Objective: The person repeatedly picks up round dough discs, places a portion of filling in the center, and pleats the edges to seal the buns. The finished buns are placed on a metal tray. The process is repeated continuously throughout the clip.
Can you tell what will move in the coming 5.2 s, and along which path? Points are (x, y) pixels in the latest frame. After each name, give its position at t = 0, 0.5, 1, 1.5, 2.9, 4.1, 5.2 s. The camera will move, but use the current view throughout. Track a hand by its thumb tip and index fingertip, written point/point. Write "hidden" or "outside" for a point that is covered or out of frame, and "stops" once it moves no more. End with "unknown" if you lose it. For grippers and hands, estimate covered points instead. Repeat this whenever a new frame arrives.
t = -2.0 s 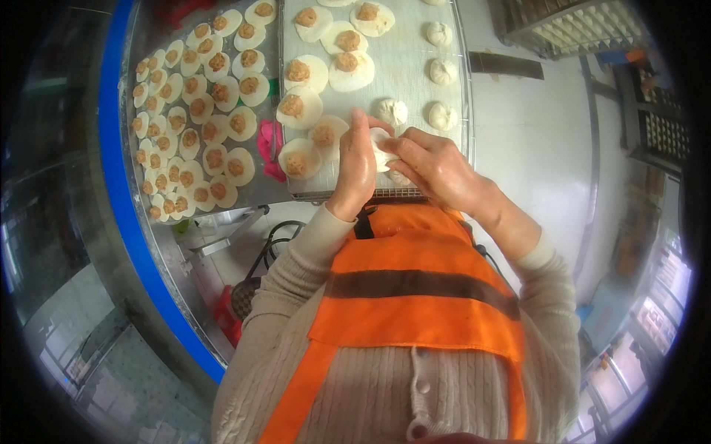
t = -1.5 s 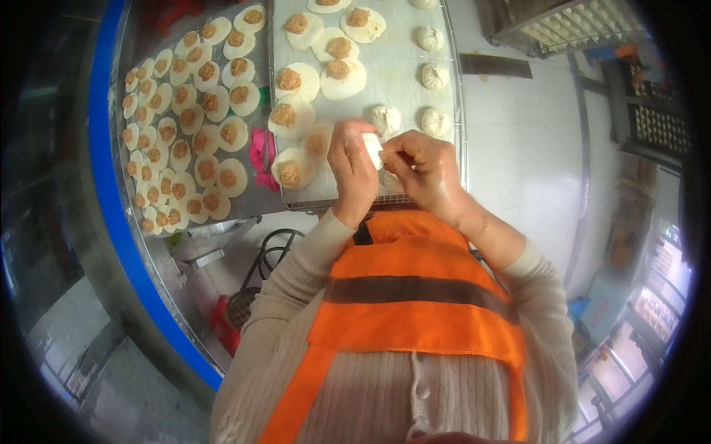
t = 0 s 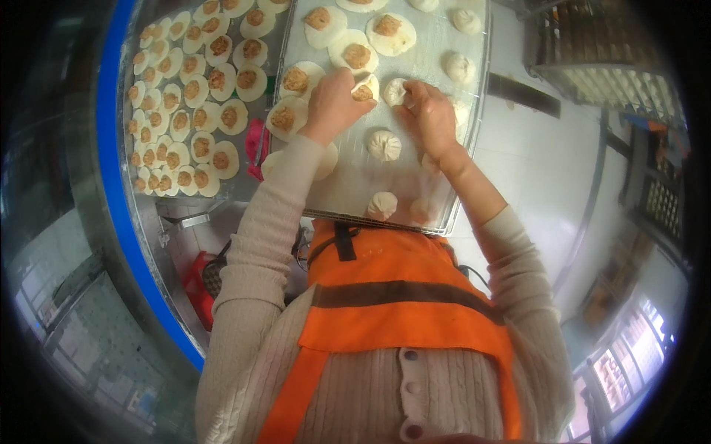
dough wrapper with filling: (362, 91) (318, 143) (308, 183) (306, 185) (337, 205) (349, 208) (348, 199)
left hand: (370, 102)/(350, 85) (300, 122)/(320, 112) (297, 163)/(318, 150) (295, 164)/(314, 153) (350, 204)/(352, 173) (358, 194)/(362, 167) (351, 186)/(361, 161)
right hand: (401, 108)/(405, 87) (399, 101)/(407, 76) (381, 152)/(379, 128) (375, 207)/(376, 183) (373, 202)/(370, 188) (364, 200)/(364, 191) (365, 207)/(362, 188)

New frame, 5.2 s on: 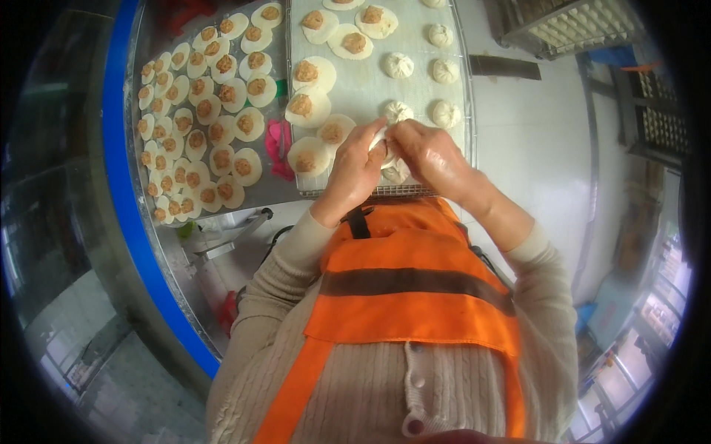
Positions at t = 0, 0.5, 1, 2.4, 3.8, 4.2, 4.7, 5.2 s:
dough wrapper with filling: (382, 145) (377, 137) (378, 149) (383, 158) (399, 132) (395, 30) (389, 32) (391, 24)
dough wrapper with filling: (351, 42) (351, 42) (351, 42) (351, 42) (351, 42) (351, 42) (349, 46) (343, 64)
left hand: (378, 147)/(382, 124) (372, 140)/(367, 111) (343, 112)/(387, 114) (357, 107)/(395, 130) (369, 100)/(397, 114) (354, 63)/(343, 68) (359, 45)/(341, 47) (331, 57)/(332, 53)
right hand: (399, 151)/(390, 139) (400, 145)/(388, 130) (396, 144)/(384, 125) (404, 152)/(390, 140) (408, 135)/(406, 111) (392, 45)/(391, 21) (385, 37)/(393, 24) (416, 28)/(416, 24)

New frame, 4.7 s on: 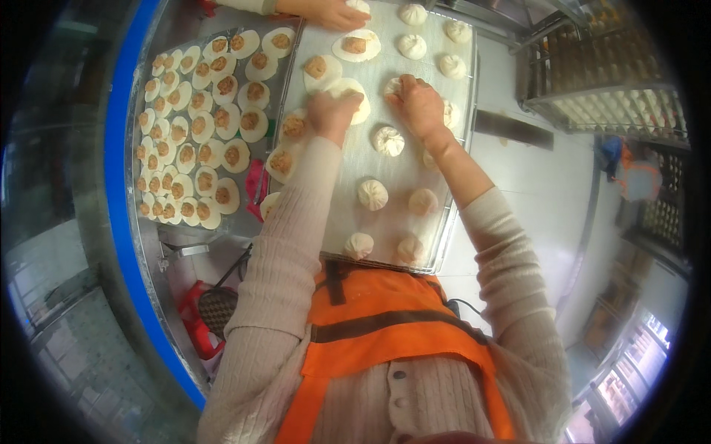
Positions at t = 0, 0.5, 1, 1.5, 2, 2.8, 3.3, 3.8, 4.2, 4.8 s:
dough wrapper with filling: (349, 101) (334, 126) (272, 225) (272, 252) (269, 259) (307, 258) (308, 238) (283, 232) (282, 225) (287, 230)
left hand: (361, 99)/(344, 95) (324, 113)/(330, 104) (283, 227)/(287, 204) (281, 257)/(289, 233) (285, 250)/(287, 228) (319, 245)/(321, 222) (323, 231)/(325, 204) (304, 228)/(310, 204) (295, 223)/(305, 201) (302, 223)/(310, 199)
right hand: (390, 96)/(403, 83) (419, 105)/(422, 96) (346, 214)/(349, 202) (299, 241)/(302, 235) (298, 249)/(294, 243) (334, 244)/(326, 230) (340, 233)/(340, 222) (306, 238)/(293, 221) (308, 236)/(306, 224) (309, 236)/(304, 217)

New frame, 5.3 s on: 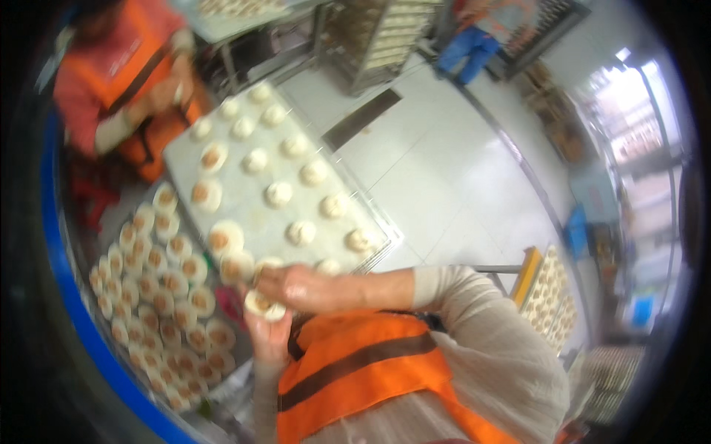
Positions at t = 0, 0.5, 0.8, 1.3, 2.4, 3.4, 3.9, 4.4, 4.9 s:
dough wrapper with filling: (264, 303) (273, 303) (267, 301) (286, 300) (276, 294) (264, 298) (299, 318) (300, 294) (299, 291)
dough wrapper with filling: (252, 305) (252, 305) (252, 305) (252, 305) (252, 305) (252, 305) (252, 305) (263, 301) (267, 302)
left hand: (238, 288)/(254, 272) (243, 276)/(261, 273) (231, 280)/(254, 273) (252, 277)/(288, 275) (234, 288)/(268, 275) (229, 292)/(250, 282) (273, 300)/(293, 300) (267, 305)/(241, 285) (277, 314)/(259, 293)
right hand: (275, 298)/(266, 293) (281, 302)/(271, 292) (282, 300)/(272, 293) (300, 299)/(290, 297) (287, 295)/(276, 286) (276, 300)/(273, 290) (304, 324)/(293, 306) (302, 301)/(289, 286) (305, 308)/(295, 284)

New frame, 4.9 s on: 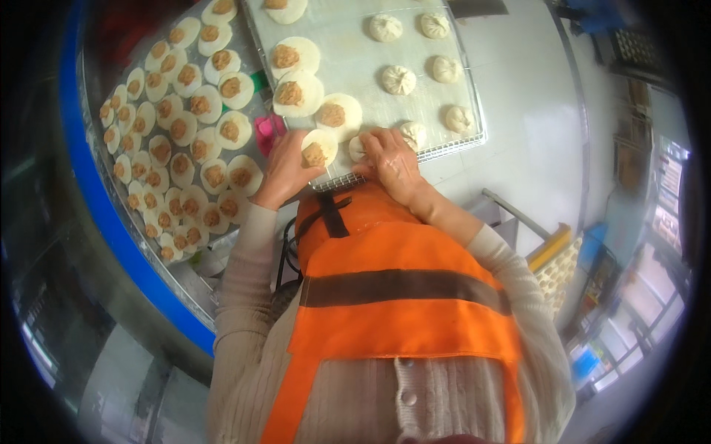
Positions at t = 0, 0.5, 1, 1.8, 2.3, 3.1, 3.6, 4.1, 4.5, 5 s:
dough wrapper with filling: (318, 150) (307, 150) (352, 168) (363, 176) (353, 174) (339, 164) (346, 164) (347, 145) (341, 144) (350, 151)
left hand: (324, 167)/(311, 137) (319, 162)/(304, 143) (350, 162)/(351, 135) (361, 155)/(362, 137) (363, 161)/(354, 128) (349, 148)/(339, 121) (344, 149)/(344, 116) (347, 141)/(334, 109) (347, 136)/(341, 102) (316, 103)/(356, 113)
right hand: (360, 170)/(361, 139) (405, 146)/(412, 122) (366, 140)/(358, 137) (389, 152)/(385, 138) (377, 155)/(357, 136) (373, 146)/(361, 135) (366, 148)/(367, 137) (375, 136)/(368, 126) (367, 131)/(368, 123) (380, 142)/(358, 125)

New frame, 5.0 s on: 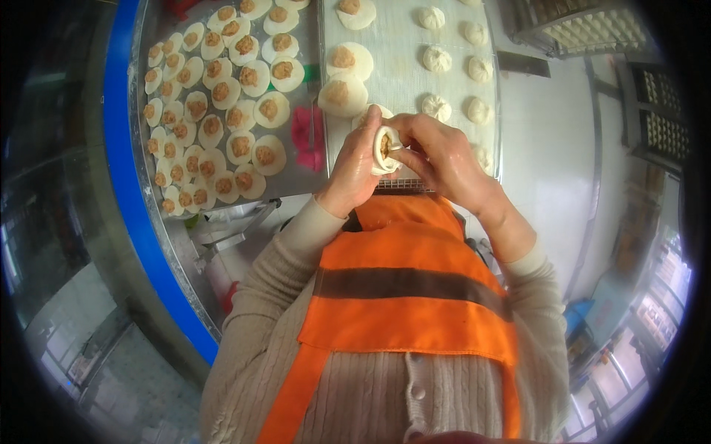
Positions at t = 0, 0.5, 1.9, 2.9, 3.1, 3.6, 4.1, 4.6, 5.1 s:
dough wrapper with filling: (386, 150) (380, 160) (383, 147) (389, 95) (388, 98) (381, 109) stops
dough wrapper with filling: (377, 114) (377, 114) (377, 114) (375, 132) (376, 129) (331, 145) (330, 151) (341, 154) (370, 167)
left hand: (362, 105)/(393, 125) (362, 110)/(399, 132) (359, 127)/(375, 129) (374, 130)/(351, 131) (384, 131)/(356, 129) (338, 139)/(335, 130) (320, 142)/(332, 130) (335, 145)/(345, 134) (373, 159)/(379, 146)
right hand: (409, 155)/(395, 133) (395, 166)/(392, 153) (394, 161)/(394, 151) (391, 104)/(387, 80) (395, 111)/(391, 86) (389, 123)/(385, 98) (388, 122)/(390, 94) (394, 121)/(394, 111) (392, 159)/(389, 150)

